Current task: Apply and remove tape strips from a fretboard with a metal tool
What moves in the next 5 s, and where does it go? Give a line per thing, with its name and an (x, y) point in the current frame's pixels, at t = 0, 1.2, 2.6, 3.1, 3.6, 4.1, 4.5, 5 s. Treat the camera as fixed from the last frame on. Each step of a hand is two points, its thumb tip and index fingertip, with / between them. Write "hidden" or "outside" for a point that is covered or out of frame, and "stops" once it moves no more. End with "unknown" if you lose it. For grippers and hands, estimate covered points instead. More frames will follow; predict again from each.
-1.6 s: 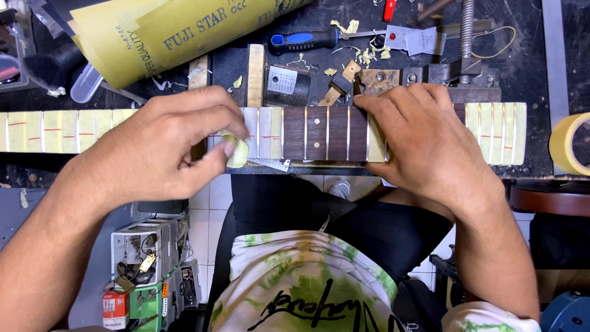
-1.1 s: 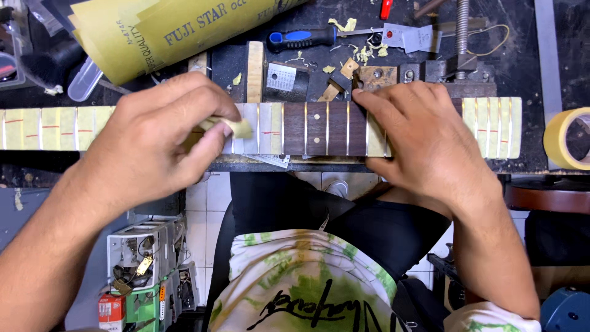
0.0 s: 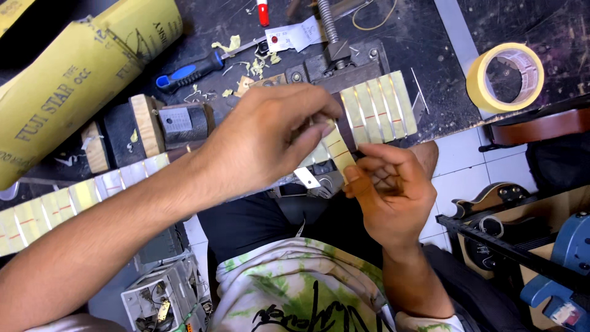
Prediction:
masking tape strip with red mark: (338, 151) (345, 124) (343, 126) (339, 124) stops
left hand: (325, 122)/(334, 119) (341, 83)/(334, 65) (348, 127)/(297, 103) (355, 155)/(307, 130) (342, 114)/(294, 121) (334, 93)/(280, 114) (330, 77)/(292, 108) (338, 73)/(312, 92)
right hand: (349, 167)/(365, 147) (356, 153)/(371, 148) (387, 185)/(386, 179) (391, 187)/(393, 181) (388, 188)/(387, 182) (387, 190)/(387, 183) (413, 186)/(412, 169) (444, 88)/(381, 65)

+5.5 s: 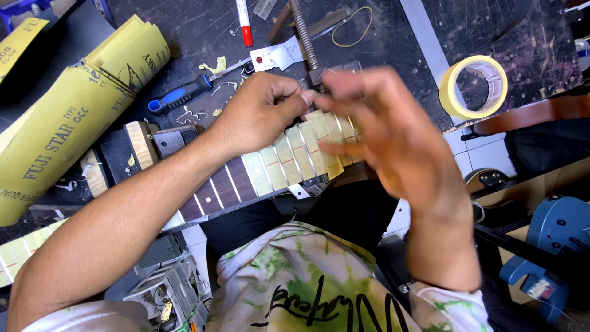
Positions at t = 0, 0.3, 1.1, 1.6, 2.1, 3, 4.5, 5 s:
flat metal blade: (299, 191) (299, 191) (300, 209) (339, 145) (337, 145) (331, 144) (358, 194) (355, 212)
left hand: (313, 94)/(299, 122) (318, 103)/(290, 123) (318, 107)/(298, 121) (315, 109)/(297, 122) (315, 108)/(294, 121) (315, 108)/(295, 121) (328, 175)/(324, 158) (318, 174)/(328, 168)
right hand: (362, 130)/(337, 99) (361, 225)/(360, 206) (315, 222)/(317, 206) (357, 167)/(356, 146) (350, 168)/(353, 145) (349, 171)/(341, 145) (378, 221)/(374, 196) (386, 231)/(367, 212)

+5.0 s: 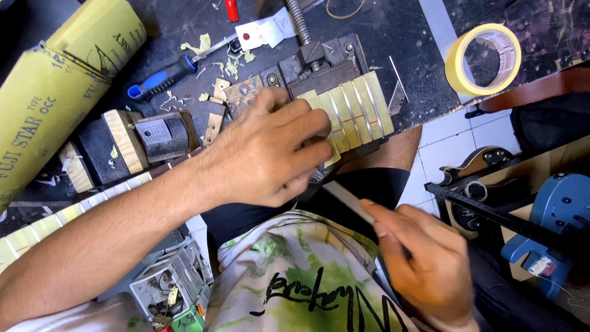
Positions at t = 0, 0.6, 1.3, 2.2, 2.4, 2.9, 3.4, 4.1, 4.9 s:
flat metal blade: (349, 201) (357, 201) (364, 199) (369, 163) (336, 134) (317, 121) (316, 124) (335, 171) (344, 180)
left hand: (308, 161)/(318, 154) (314, 152)/(315, 158) (237, 32)/(246, 31) (260, 12)/(251, 26) (269, 32)/(249, 43) (264, 38)/(241, 47) (262, 40)/(239, 52) (268, 47)/(250, 59) (337, 129)/(316, 143)
right hand: (383, 220)/(362, 200) (389, 219)/(374, 200) (397, 221)/(386, 201) (382, 197)/(395, 173) (353, 172)/(355, 150) (334, 160)/(325, 140) (335, 168)/(322, 141) (346, 214)/(341, 187) (365, 212)/(355, 194)

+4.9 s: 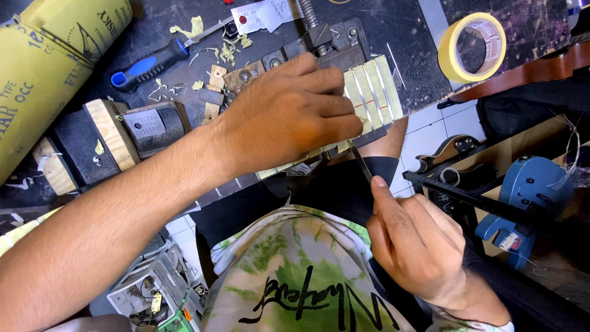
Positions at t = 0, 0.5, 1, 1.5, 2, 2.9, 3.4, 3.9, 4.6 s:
flat metal blade: (363, 166) (362, 164) (362, 164) (363, 187) (372, 187) (374, 179) (366, 171) (372, 171) (370, 168)
left hand: (353, 115)/(333, 129) (352, 117)/(331, 130) (354, 120)/(332, 130) (355, 121)/(339, 132) (369, 132)/(351, 150) (370, 119)/(348, 131) (367, 114)/(345, 133) (320, 83)/(349, 91) (367, 116)/(353, 116)
right hand: (385, 197)/(376, 179) (385, 197)/(375, 179) (385, 197)/(375, 178) (388, 217)/(376, 199) (398, 214)/(386, 194) (401, 212)/(393, 190) (390, 197)/(378, 179) (396, 204)/(392, 183) (395, 202)/(388, 182)

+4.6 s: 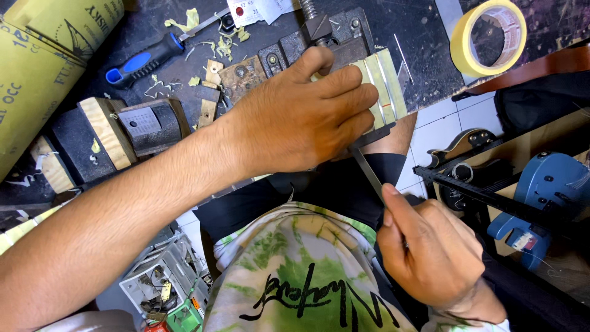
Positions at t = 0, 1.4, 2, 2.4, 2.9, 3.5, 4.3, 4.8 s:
flat metal blade: (369, 173) (384, 184) (419, 176) (438, 92) (426, 79) (423, 83) stops
small masking tape offcut: hidden hidden (308, 60) (287, 32) (289, 25) hidden hidden hidden
left hand: (366, 117)/(351, 117) outside/(277, 30) (308, 67)/(306, 42) (305, 34)/(302, 29) (285, 10)/(260, 39) outside/(245, 15) (295, 26)/(280, 43) (218, 41)/(266, 11)
right hand: (395, 209)/(388, 188) (420, 204)/(405, 187) (453, 193)/(440, 179) (453, 115)/(453, 100) (436, 102)/(447, 79) (331, 166)/(342, 145) (310, 182)/(296, 177) (289, 182)/(278, 174)

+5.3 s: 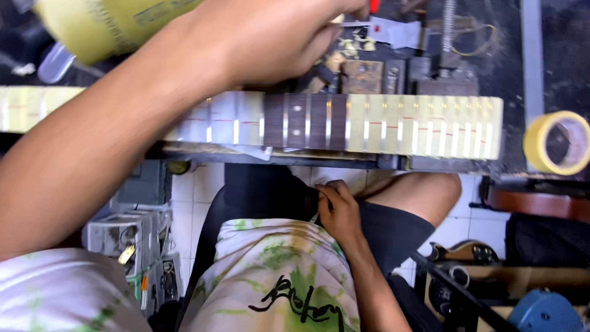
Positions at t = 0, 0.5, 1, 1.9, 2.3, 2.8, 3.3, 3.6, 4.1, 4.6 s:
masking tape strip with red mark: (250, 119) (250, 119) (250, 119) (253, 115) (248, 118) (240, 133) (254, 180) (268, 193) (292, 182) (308, 182)
left hand: (329, 28)/(353, 12) (277, 91)/(228, 98) (269, 88)/(244, 104) (266, 73)/(242, 86) (254, 76)/(235, 85) (254, 126)/(233, 130) (252, 186)/(244, 177) (261, 197)/(252, 196) (295, 182)/(293, 144) (311, 171)/(306, 130)
right hand: (324, 195)/(317, 185) (292, 199)/(281, 192) (297, 204)/(285, 198) (296, 207)/(285, 200) (293, 210)/(282, 202) (295, 200)/(283, 193) (257, 164)/(257, 150) (263, 194)/(274, 192) (292, 201)/(309, 210) (310, 203)/(316, 204)

